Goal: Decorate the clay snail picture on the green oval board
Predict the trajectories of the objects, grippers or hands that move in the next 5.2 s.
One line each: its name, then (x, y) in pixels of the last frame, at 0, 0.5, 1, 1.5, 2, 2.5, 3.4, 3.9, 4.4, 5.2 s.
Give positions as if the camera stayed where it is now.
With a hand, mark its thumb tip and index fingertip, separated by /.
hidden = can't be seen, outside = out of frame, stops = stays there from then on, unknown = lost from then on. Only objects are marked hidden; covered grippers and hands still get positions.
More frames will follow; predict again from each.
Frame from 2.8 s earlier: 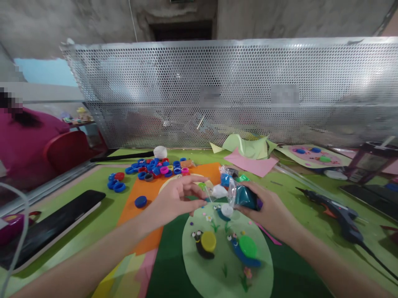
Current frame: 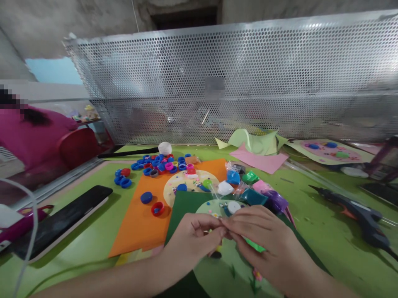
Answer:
left hand: (234, 233)/(230, 240) (217, 210)/(219, 209) (225, 227)/(226, 222) (218, 233)/(217, 240) (213, 264)/(221, 258) (221, 273)/(217, 271) (214, 266)/(214, 271) (212, 266)/(212, 269) (209, 254)/(219, 255) (220, 267)/(223, 247)
right hand: (236, 228)/(216, 224) (242, 212)/(233, 210) (236, 219)/(230, 214) (239, 212)/(254, 220) (258, 217)/(254, 224) (251, 236)/(257, 241) (250, 232)/(248, 240) (248, 233)/(249, 239) (228, 226)/(224, 228) (223, 252)/(218, 263)

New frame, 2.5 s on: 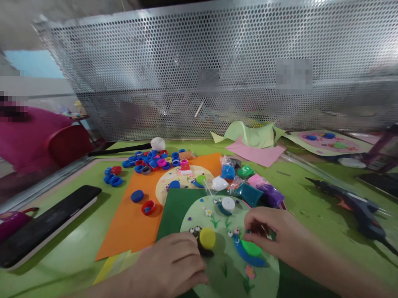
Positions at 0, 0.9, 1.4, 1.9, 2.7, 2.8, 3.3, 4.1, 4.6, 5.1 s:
small teal clay ball: hidden hidden hidden hidden hidden hidden hidden hidden (214, 270) (202, 254)
left hand: (210, 277)/(207, 273) (203, 269)/(204, 272) (202, 269)/(203, 270) (199, 256)/(209, 257) (210, 270)/(212, 250) (211, 268)/(214, 251) (217, 283)/(215, 259) outside/(219, 236) (209, 271)/(213, 229) (200, 258)/(203, 232)
right hand: (244, 234)/(250, 239) (243, 231)/(241, 239) (240, 231)/(242, 238) (220, 225)/(216, 227) (215, 253)/(209, 264) (214, 256)/(208, 267) (220, 261)/(210, 261) outside/(211, 278) (218, 275)/(212, 276) (217, 263)/(224, 257)

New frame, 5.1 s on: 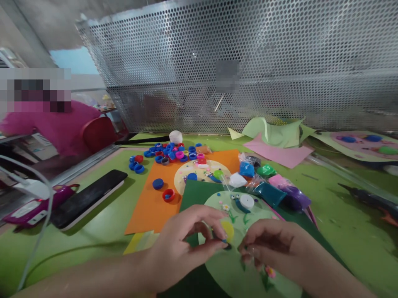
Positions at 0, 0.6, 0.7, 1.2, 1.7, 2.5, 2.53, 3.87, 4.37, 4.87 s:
left hand: (222, 246)/(228, 222) (218, 248)/(227, 230) (218, 253)/(228, 240) (217, 248)/(236, 245) (214, 254)/(228, 244) (204, 251)/(222, 221) (204, 250)/(221, 220) unknown
right hand: (240, 253)/(245, 250) (249, 246)/(246, 244) (248, 241)/(250, 242) (250, 234)/(256, 235) (250, 233)/(255, 237) (252, 229)/(255, 234) (252, 229)/(255, 234) (288, 234)/(286, 235) (291, 239)/(285, 234) (291, 248)/(280, 229)

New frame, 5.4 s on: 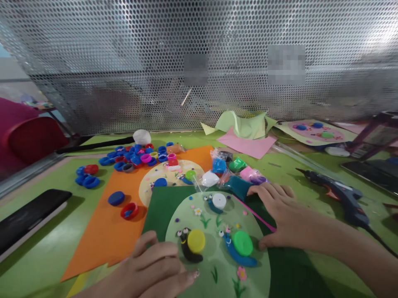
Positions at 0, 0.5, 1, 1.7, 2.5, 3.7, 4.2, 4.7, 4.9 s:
bag of teal clay: (239, 187) (239, 187) (239, 187) (239, 187) (227, 173) (231, 194) (231, 264) (198, 220) (191, 210)
left hand: (167, 281)/(188, 275) (174, 278)/(192, 276) (176, 282)/(194, 278) (179, 277)/(194, 271) (202, 185)/(205, 167) (213, 201)/(207, 203) (216, 250)/(211, 256) (243, 284)/(220, 283) (194, 236)/(196, 252)
right hand: (257, 247)/(248, 199) (253, 233)/(252, 192) (255, 240)/(250, 193) (252, 234)/(248, 191) (228, 179)/(222, 165) (212, 181)/(216, 185) (212, 244)/(220, 257) unknown

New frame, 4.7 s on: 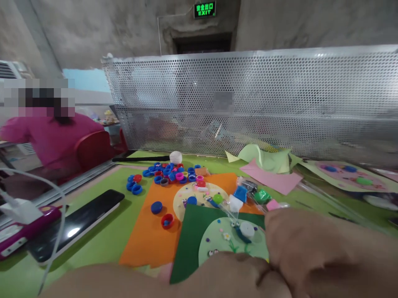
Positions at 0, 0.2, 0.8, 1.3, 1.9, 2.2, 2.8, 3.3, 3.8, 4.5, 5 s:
bag of teal clay: (247, 231) (238, 223) (231, 192) stops
bag of pink clay: (275, 207) (275, 207) (272, 199) (254, 209) (256, 206) (268, 227) (251, 242) (258, 258) (260, 268) (253, 258) (254, 241)
left hand: (289, 296)/(267, 292) (238, 248)/(240, 263) (221, 203)/(222, 195) (237, 216)/(242, 211) (239, 203)/(242, 191) (245, 225)/(254, 231) (218, 240)/(222, 249) (230, 239)/(237, 210) (246, 261)/(189, 178) (235, 241)/(207, 175) (225, 225)/(235, 193)

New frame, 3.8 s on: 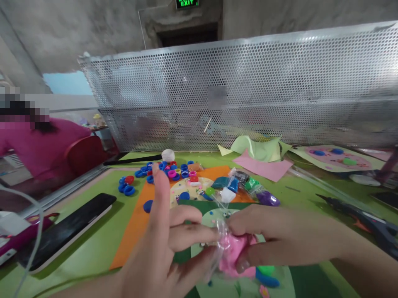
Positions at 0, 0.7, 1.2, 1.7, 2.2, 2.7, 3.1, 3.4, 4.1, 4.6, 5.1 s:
bag of pink clay: (236, 253) (232, 245) (235, 232) (246, 212) (255, 192) (253, 196) (242, 191) (232, 221) (232, 236) (245, 206) (250, 201)
small pinch of pink clay: hidden hidden hidden (216, 218) (223, 234) (224, 231) (216, 211) (214, 209) (210, 204) (207, 199) (211, 208)
left hand: (219, 248)/(150, 172) (214, 230)/(179, 168) (207, 216)/(203, 183) (214, 214)/(192, 160) (222, 233)/(232, 224) (223, 233)/(230, 235) (213, 212)/(220, 211) (208, 211)/(218, 188) (216, 222)/(223, 190) (204, 201)/(213, 189) (209, 206)/(216, 195)
right hand: (235, 267)/(243, 266) (225, 249)/(226, 255) (224, 215)/(231, 230) (234, 198)/(248, 207) (247, 184)/(251, 188) (243, 186)/(243, 180) (238, 185)/(232, 178) (230, 221)/(212, 196) (225, 232)/(214, 215) (239, 198)/(228, 187) (242, 187)/(246, 191)

